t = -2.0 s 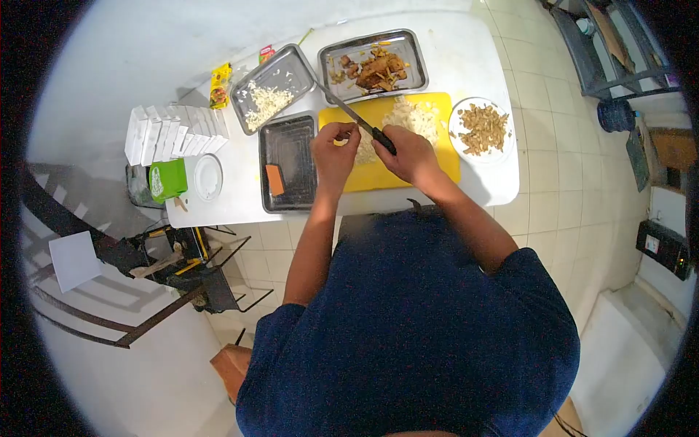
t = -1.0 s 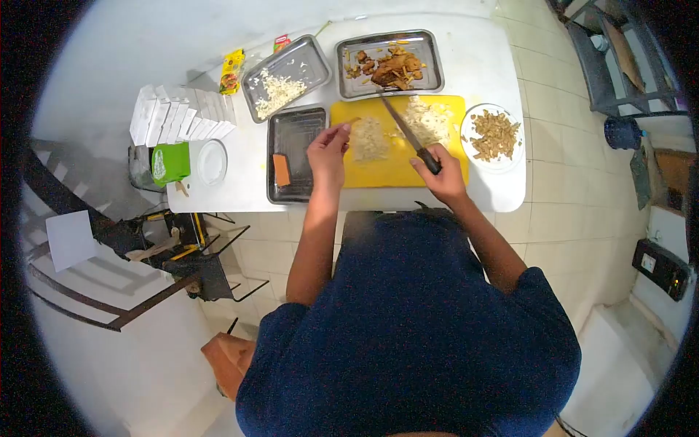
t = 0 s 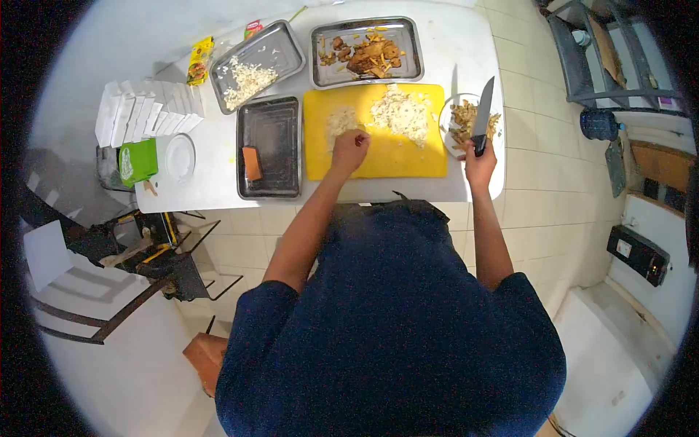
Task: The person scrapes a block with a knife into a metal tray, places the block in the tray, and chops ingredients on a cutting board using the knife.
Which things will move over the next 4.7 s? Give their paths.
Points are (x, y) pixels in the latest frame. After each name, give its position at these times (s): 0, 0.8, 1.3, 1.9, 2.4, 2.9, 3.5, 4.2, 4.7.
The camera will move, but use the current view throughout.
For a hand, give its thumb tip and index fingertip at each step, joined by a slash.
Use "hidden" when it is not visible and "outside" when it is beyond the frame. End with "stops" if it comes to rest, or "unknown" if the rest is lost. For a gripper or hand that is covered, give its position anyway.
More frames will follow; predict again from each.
black-handled kitchen knife: (483, 118) (393, 150) (388, 150) stops
right hand: (469, 140)/(472, 143) (408, 173)/(406, 156) (404, 170)/(397, 153) stops

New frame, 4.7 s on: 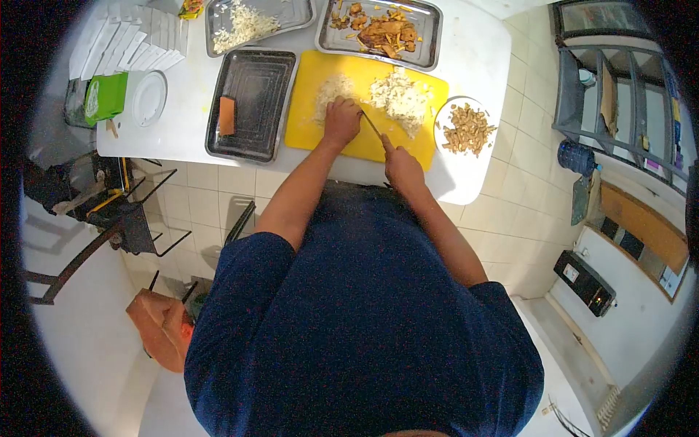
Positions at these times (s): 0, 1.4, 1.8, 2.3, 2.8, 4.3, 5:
black-handled kitchen knife: (378, 132) (383, 138) (383, 139) (381, 137) (392, 132) (381, 141) (379, 141)
left hand: (359, 113)/(358, 114) (358, 117)/(356, 116) (360, 117)/(357, 115) (359, 117)/(356, 116) (362, 101)/(366, 99) (359, 117)/(356, 116) (360, 118)/(355, 117)
right hand: (393, 159)/(386, 137) (398, 166)/(393, 143) (399, 165)/(393, 143) (396, 165)/(389, 141) (402, 160)/(401, 141) (392, 167)/(387, 144) (390, 166)/(387, 146)

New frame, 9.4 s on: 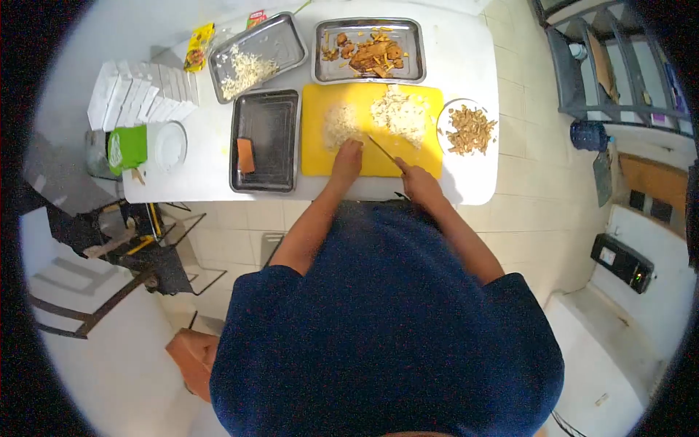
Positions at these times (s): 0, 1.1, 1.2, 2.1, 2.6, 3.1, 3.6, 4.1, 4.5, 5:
left hand: (360, 151)/(361, 145) (359, 167)/(360, 146) stops
right hand: (406, 177)/(397, 158) (402, 183)/(389, 164) (401, 181)/(387, 161) (402, 189)/(392, 167) (399, 187)/(389, 167) stops

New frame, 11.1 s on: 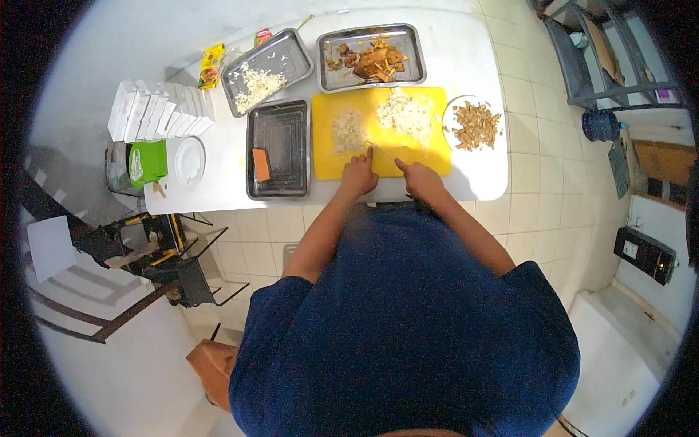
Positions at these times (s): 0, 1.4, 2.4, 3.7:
right hand: (412, 180)/(397, 161) (409, 179)/(397, 160) (413, 167)/(401, 152) (410, 161)/(400, 149)

